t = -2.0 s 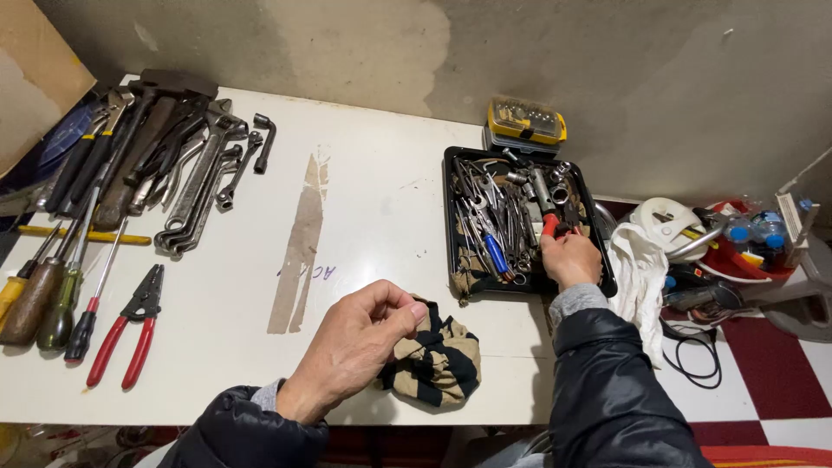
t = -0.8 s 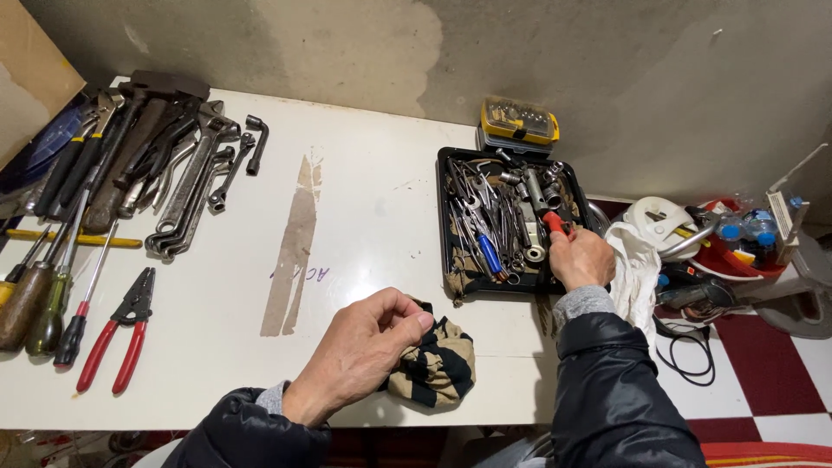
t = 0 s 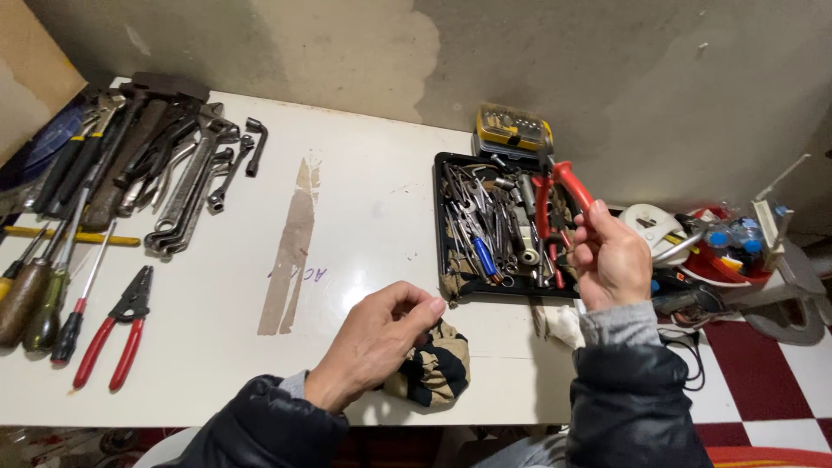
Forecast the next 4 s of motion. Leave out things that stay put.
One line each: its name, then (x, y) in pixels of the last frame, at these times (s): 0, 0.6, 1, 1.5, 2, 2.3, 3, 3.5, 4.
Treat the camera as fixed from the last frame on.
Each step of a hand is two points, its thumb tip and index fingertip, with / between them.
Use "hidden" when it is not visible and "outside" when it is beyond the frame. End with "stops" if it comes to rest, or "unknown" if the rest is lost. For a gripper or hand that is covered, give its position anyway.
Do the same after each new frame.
red-handled cutting pliers: (558, 190) (404, 245) (403, 235) (377, 224) (381, 230) (397, 244) (408, 246) (415, 251) (401, 255)
black and beige striped rag: (433, 365) (433, 365) (433, 365) (427, 310) (422, 257) (417, 289) (431, 282) (439, 317) (431, 285)
left hand: (441, 302)/(437, 319) (442, 269)/(445, 294) (409, 285)/(407, 288) (364, 235)/(375, 244) (363, 231)/(373, 260) (390, 244)/(395, 270) (398, 252)/(403, 282) (401, 253)/(403, 285) (405, 263)/(400, 283)
right hand: (594, 205)/(583, 215) (442, 302)/(440, 298) (410, 353)/(412, 316) (434, 293)/(427, 273) (432, 248)/(426, 213) (405, 285)/(396, 267) (430, 293)/(439, 242) (437, 284)/(433, 258) (430, 290)/(425, 251)

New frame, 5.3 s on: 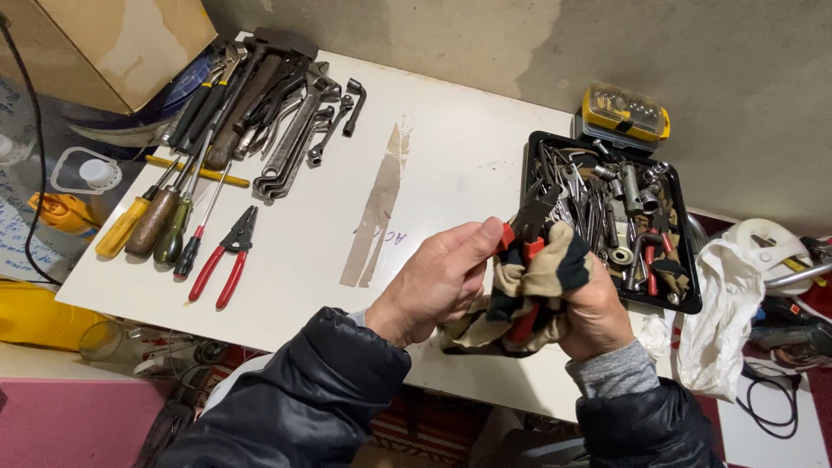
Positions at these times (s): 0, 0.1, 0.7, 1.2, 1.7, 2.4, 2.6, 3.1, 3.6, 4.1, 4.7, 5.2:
red-handled cutting pliers: (520, 242) (519, 241) (510, 244) (511, 249) (496, 235) (499, 252) (497, 245) (507, 251) (513, 260) (522, 268) (521, 291) (523, 273)
black and beige striped rag: (530, 290) (527, 292) (528, 270) (534, 286) (535, 277) (517, 293) (519, 275) (525, 292) (538, 242) (555, 253) (534, 247) (548, 251)
left hand: (493, 219)/(508, 257) (488, 219)/(505, 252) (506, 232)/(504, 239) (506, 232)/(512, 240) (482, 205)/(485, 261) (499, 231)/(496, 266) (492, 224)/(491, 264) (496, 227)/(506, 272) (494, 228)/(515, 265) (504, 236)/(521, 272) (499, 241)/(514, 268) (500, 249)/(512, 273)
right hand: (529, 260)/(538, 254) (532, 263)/(542, 245) (516, 258)/(517, 244) (535, 243)/(522, 240) (535, 247)/(557, 219) (530, 245)/(517, 246) (535, 250)/(522, 244) (528, 240)/(515, 242) (517, 249)/(540, 214) (543, 226)/(561, 202) (519, 253)/(534, 233) (533, 238)/(558, 222)

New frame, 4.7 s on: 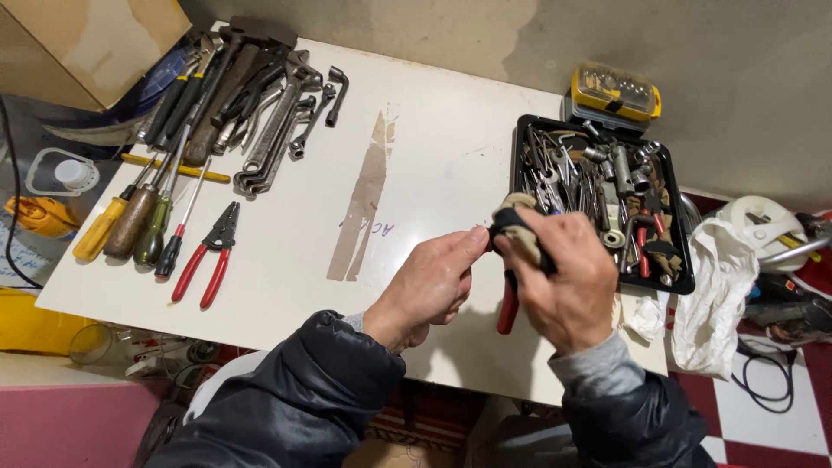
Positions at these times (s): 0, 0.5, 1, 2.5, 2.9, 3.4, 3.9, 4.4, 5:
red-handled cutting pliers: (506, 279) (508, 261) (474, 230) (468, 238) (464, 230) (469, 227) (482, 237) (480, 240) (471, 231)
black and beige striped rag: (519, 234) (533, 238) (544, 249) (540, 265) (514, 251) (548, 257) (534, 268) (523, 249) (537, 274)
left hand: (482, 228)/(498, 256) (483, 237)/(497, 261) (484, 240)/(479, 245) (491, 271)/(476, 249) (486, 271)/(474, 250) (487, 275)/(479, 252) (495, 288)/(490, 260) (484, 290)/(487, 267) (489, 282)/(480, 253)
right hand: (504, 240)/(518, 219) (517, 224)/(542, 207) (549, 221)/(569, 210) (563, 221)/(570, 199) (516, 238)/(514, 219) (574, 217)/(586, 196) (545, 225)/(561, 202) (512, 234)/(515, 216) (551, 233)/(562, 216)

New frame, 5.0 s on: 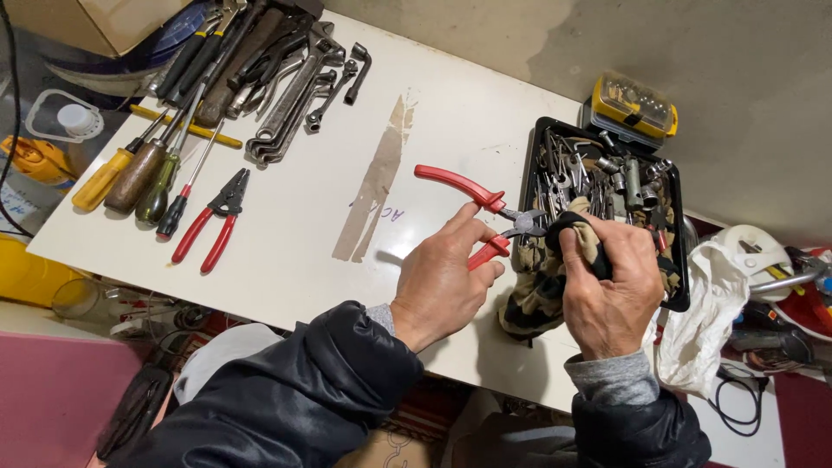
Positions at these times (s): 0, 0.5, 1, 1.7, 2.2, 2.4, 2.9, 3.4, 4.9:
red-handled cutting pliers: (487, 221) (491, 224) (507, 234) (500, 241) (498, 242) (495, 242) (498, 244) (496, 248) (493, 236)
black and beige striped rag: (549, 270) (545, 274) (537, 296) (529, 299) (523, 298) (517, 302) (527, 303) (523, 303) (561, 250)
left hand: (500, 273)/(495, 244) (501, 277)/(498, 245) (532, 286)/(518, 251) (525, 256)/(520, 271) (514, 262)/(517, 272) (518, 258)/(511, 275) (522, 266)/(519, 274) (513, 280)/(500, 303) (523, 263)/(516, 264)
right hand: (568, 231)/(581, 215) (581, 230)/(586, 217) (563, 240)/(555, 227) (555, 246)/(548, 228) (549, 246)/(542, 229) (543, 248)/(539, 228) (545, 245)/(540, 230) (537, 244)/(531, 232) (597, 225)/(584, 218)

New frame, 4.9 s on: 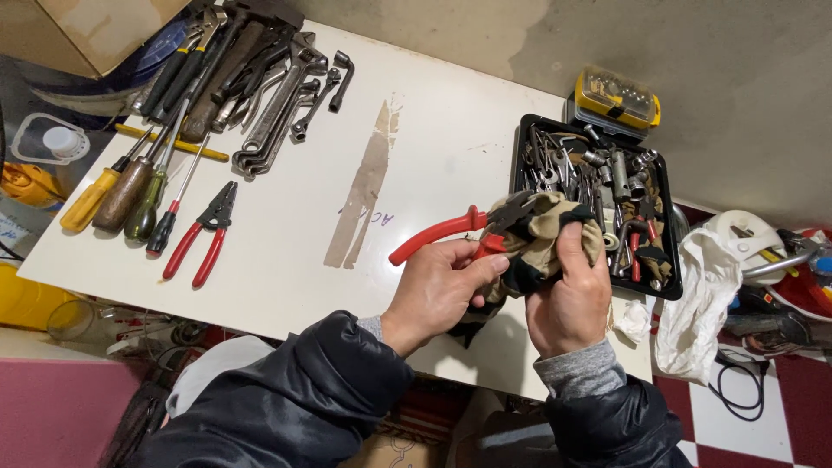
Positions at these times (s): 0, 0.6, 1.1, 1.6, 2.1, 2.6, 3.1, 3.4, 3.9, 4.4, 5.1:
red-handled cutting pliers: (476, 234) (477, 236) (472, 243) (476, 242) (477, 242) (474, 240) (473, 242) (477, 230) (477, 234) (472, 256) (479, 252)
black and beige striped rag: (542, 244) (535, 259) (512, 257) (519, 260) (531, 258) (517, 259) (512, 257) (519, 232) (524, 255) (499, 280) (523, 274)
left hand: (506, 259)/(501, 261) (503, 265)/(498, 266) (486, 270)/(483, 282) (498, 271)/(489, 282) (501, 276)/(492, 286) (493, 268)/(484, 279) (490, 269)/(482, 282) (498, 258)/(493, 274) (483, 214)/(502, 243) (482, 236)/(483, 281) (482, 244)/(483, 287)
right hand: (574, 218)/(562, 211) (544, 223)/(574, 210) (507, 230)/(511, 212) (527, 223)/(527, 209) (549, 214)/(555, 194) (513, 230)/(518, 216) (501, 232)/(505, 216) (513, 210)/(525, 189) (550, 198)/(557, 172) (497, 242)/(509, 216) (553, 206)/(565, 185)

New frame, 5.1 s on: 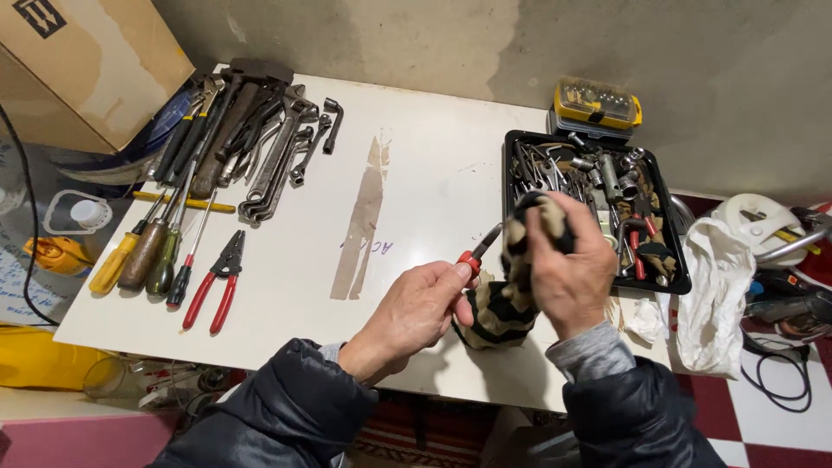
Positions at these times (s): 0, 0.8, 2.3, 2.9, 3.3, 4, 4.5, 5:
red-handled cutting pliers: (468, 264) (473, 267) (473, 273) (464, 261) (461, 258) (458, 252) (453, 251) (452, 248)
black and beige striped rag: (512, 279) (520, 279) (501, 299) (497, 296) (502, 295) (510, 290) (491, 299) (508, 286)
left hand: (468, 256)/(476, 296) (472, 266)/(478, 298) (475, 276)/(474, 310) (470, 268)/(471, 299) (474, 271)/(470, 299) (468, 273)/(461, 285) (464, 276)/(453, 283) (461, 273)/(450, 281)
right hand: (532, 213)/(539, 191) (554, 211)/(542, 216) (493, 250)/(496, 235) (487, 256)/(503, 231) (494, 254)/(513, 233) (530, 237)/(534, 228) (481, 265)/(491, 238) (542, 229)/(549, 221)

